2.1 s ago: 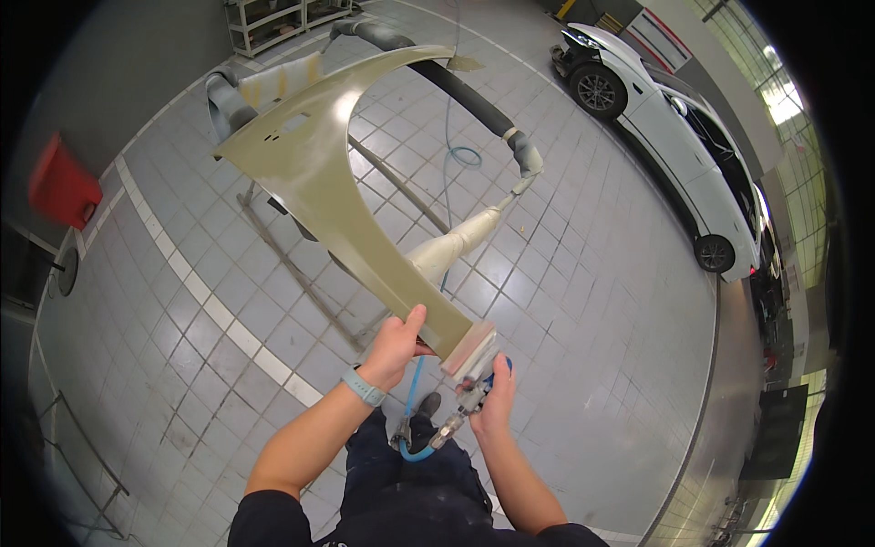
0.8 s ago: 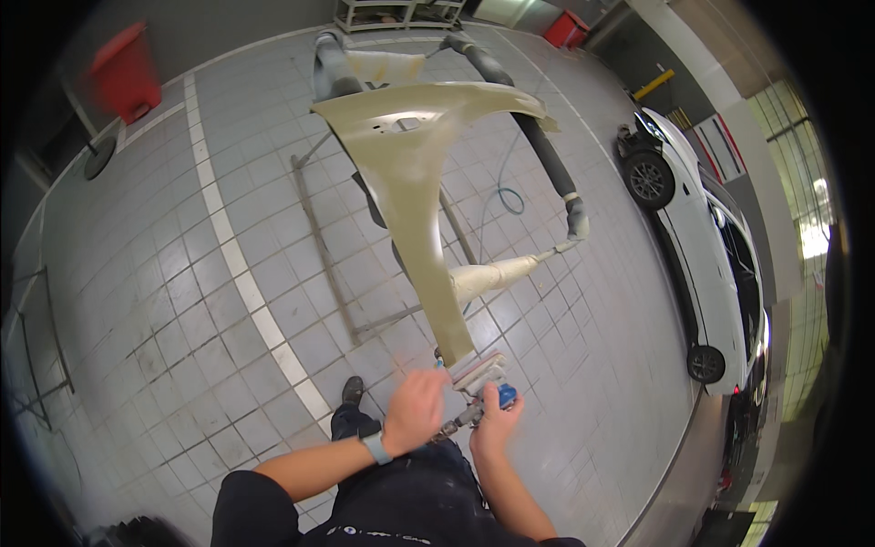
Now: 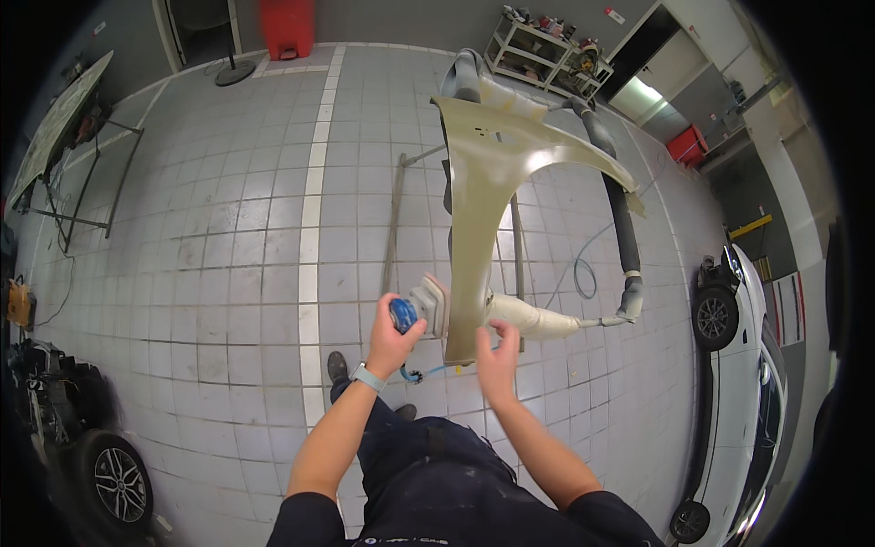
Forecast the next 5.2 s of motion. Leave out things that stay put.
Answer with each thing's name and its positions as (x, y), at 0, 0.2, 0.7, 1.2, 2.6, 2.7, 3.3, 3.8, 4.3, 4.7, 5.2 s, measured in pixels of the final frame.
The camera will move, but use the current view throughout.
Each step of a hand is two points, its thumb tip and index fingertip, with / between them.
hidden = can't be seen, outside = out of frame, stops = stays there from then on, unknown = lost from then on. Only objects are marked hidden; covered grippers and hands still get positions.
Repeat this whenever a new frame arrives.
pneumatic sander with blue top: (416, 310) (431, 344) (452, 236) (428, 107) (424, 379) (409, 377) (411, 284) (462, 200) (435, 258) (452, 237) (452, 233)
blue air hose: (428, 373) (421, 341) (404, 261) (390, 193) (460, 365) (466, 378) (485, 378) (539, 314) (543, 338) (546, 321) (547, 317)
left hand: (424, 324)/(401, 300) (432, 360)/(415, 328) (451, 255)/(440, 225) (431, 105)/(420, 100) (434, 393)/(406, 367) (423, 388)/(389, 367) (419, 286)/(382, 284) (467, 204)/(443, 188) (441, 262)/(411, 256) (463, 241)/(432, 236) (460, 233)/(430, 230)
right hand: (481, 331)/(492, 322) (487, 327)/(481, 330) (483, 351)/(487, 353) (480, 363)/(484, 365) (504, 312)/(476, 327) (494, 318)/(476, 326) (494, 393)/(490, 383) (581, 349)/(574, 346) (582, 349)/(573, 344) (547, 176)/(550, 133) (545, 179)/(541, 139)

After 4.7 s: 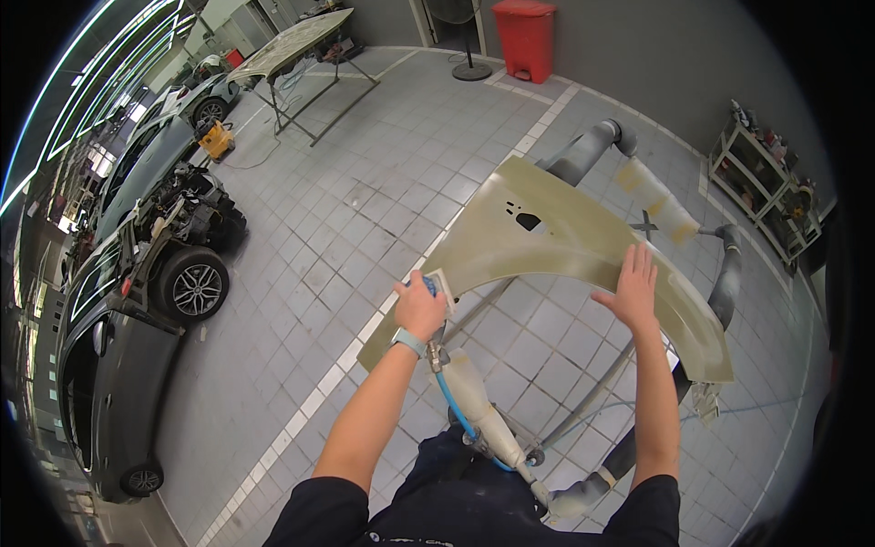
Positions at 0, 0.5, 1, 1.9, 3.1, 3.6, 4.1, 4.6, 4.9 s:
pneumatic sander with blue top: (433, 289) (436, 285) (391, 323) (380, 343) (363, 369) (378, 359) (420, 301) (374, 354) (419, 293)
blue air hose: (462, 421) (465, 419) (448, 441) (434, 440) (426, 451) (434, 445) (444, 423) (421, 455) (437, 417)
left hand: (438, 297)/(417, 277) (440, 289)/(419, 271) (395, 325)/(374, 314) (382, 347)/(361, 335) (366, 366)/(346, 360) (382, 363)/(361, 354) (433, 311)/(414, 295) (375, 355)/(358, 346) (423, 293)/(404, 279)
right hand: (601, 296)/(632, 246) (610, 302)/(629, 252) (613, 298)/(629, 251) (623, 297)/(634, 249) (632, 295)/(636, 250) stops

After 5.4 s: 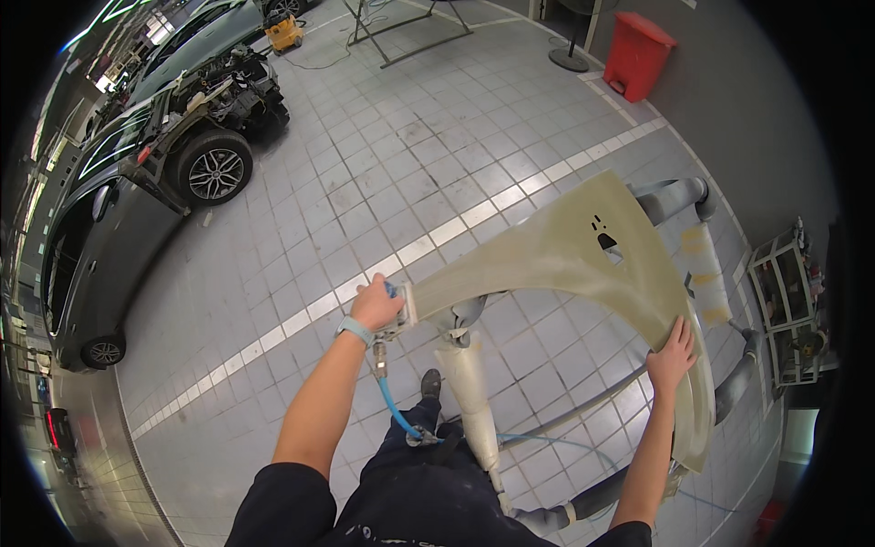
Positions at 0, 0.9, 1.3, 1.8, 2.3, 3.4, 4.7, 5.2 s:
pneumatic sander with blue top: (399, 299) (400, 295) (388, 303) (454, 281) (403, 308) (426, 300) (483, 262) (565, 266)
blue air hose: (405, 424) (408, 418) (398, 420) (438, 411) (422, 424) (419, 419) hidden (472, 396)
left hand: (400, 302)/(382, 283) (401, 293)/(385, 277) (388, 301)/(373, 286) (463, 291)/(447, 270) (409, 314)/(389, 297) (438, 316)/(421, 292) (496, 278)/(486, 261) (565, 289)/(563, 260)
right hand: (661, 354)/(683, 317) (665, 356)/(686, 317) (665, 353)/(686, 315) (666, 353)/(687, 315) (667, 353)/(688, 316) (670, 353)/(689, 315) (666, 355)/(690, 314) (652, 422)/(692, 414)

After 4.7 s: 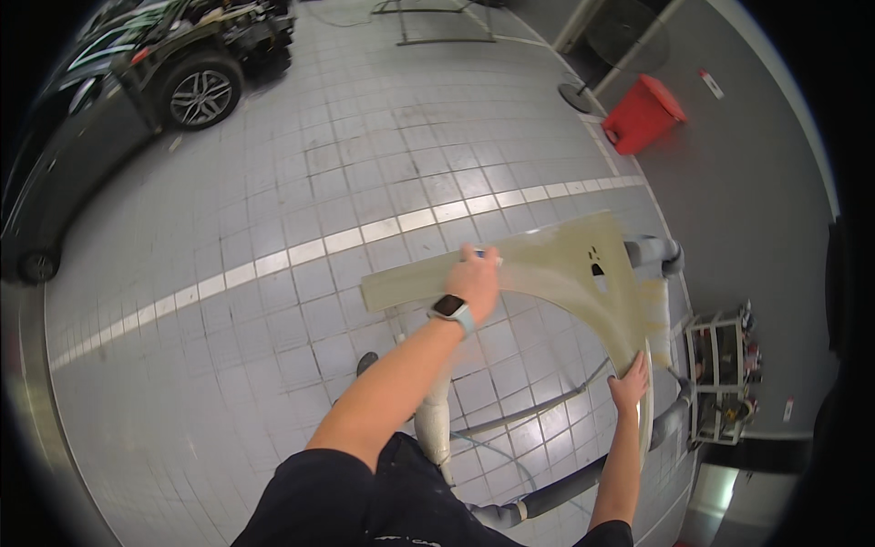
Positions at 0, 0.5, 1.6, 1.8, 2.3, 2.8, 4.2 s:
pneumatic sander with blue top: (485, 258) (556, 283) (574, 293) (564, 280) (624, 357) (551, 268) (585, 428)
blue air hose: hidden (448, 386) (463, 373) (460, 365) (468, 424) (455, 359) (466, 542)
left hand: (493, 277)/(488, 258) (551, 303)/(556, 276) (574, 300)/(582, 271) (566, 287)/(571, 257) (623, 365)/(633, 344) (554, 276)/(550, 242) (594, 430)/(595, 404)
right hand: (615, 382)/(643, 351) (593, 439)/(632, 437) (596, 454)/(627, 453) (595, 453)/(627, 452) (593, 455)/(626, 452) (594, 460)/(626, 456) (444, 529)/(442, 533)

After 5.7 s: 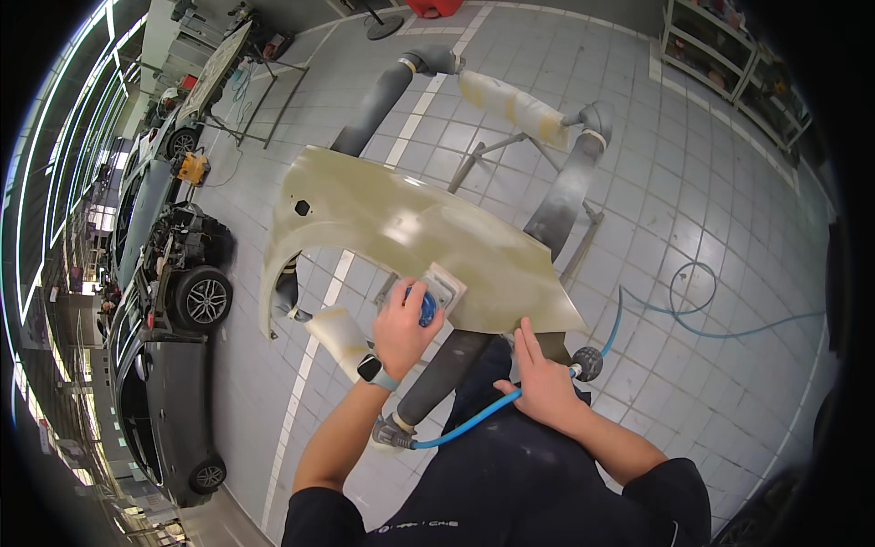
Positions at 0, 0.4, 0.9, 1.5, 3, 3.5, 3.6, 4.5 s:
pneumatic sander with blue top: (432, 298) (451, 301) (462, 312) (363, 247) (332, 235) (423, 279) (400, 266) (448, 317)
blue air hose: (472, 421) (467, 405) (452, 413) (426, 406) (414, 404) (432, 424) stops
left hand: (443, 318)/(432, 294) (455, 322)/(447, 297) (464, 331)/(458, 304) (372, 253)/(351, 234) (340, 237)/(318, 223) (430, 297)/(412, 270) (414, 282)/(395, 258) (451, 331)/(441, 311)
right hand: (499, 388)/(522, 333) (499, 380)/(530, 331) (476, 389)/(514, 337) (457, 382)/(494, 333) (454, 384)/(474, 336) (462, 398)/(481, 377) stops

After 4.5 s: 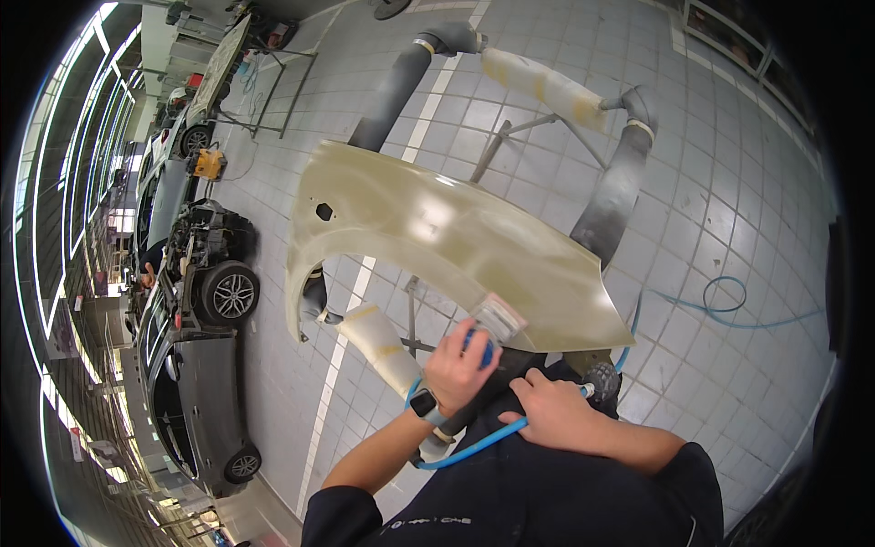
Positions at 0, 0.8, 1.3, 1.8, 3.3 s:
pneumatic sander with blue top: (489, 332) (397, 262) (363, 249) (346, 262) (302, 278)
blue air hose: (479, 446) (461, 423) (449, 412) (447, 410) (436, 387)
left hand: (493, 346)/(482, 328) (407, 273)/(383, 251) (373, 256)/(348, 241) (353, 266)/(329, 252) (301, 273)/(290, 276)
right hand: (504, 421)/(523, 395) (497, 391)/(509, 332) (496, 393)/(514, 322) (497, 394)/(512, 325) (506, 386)/(513, 318)

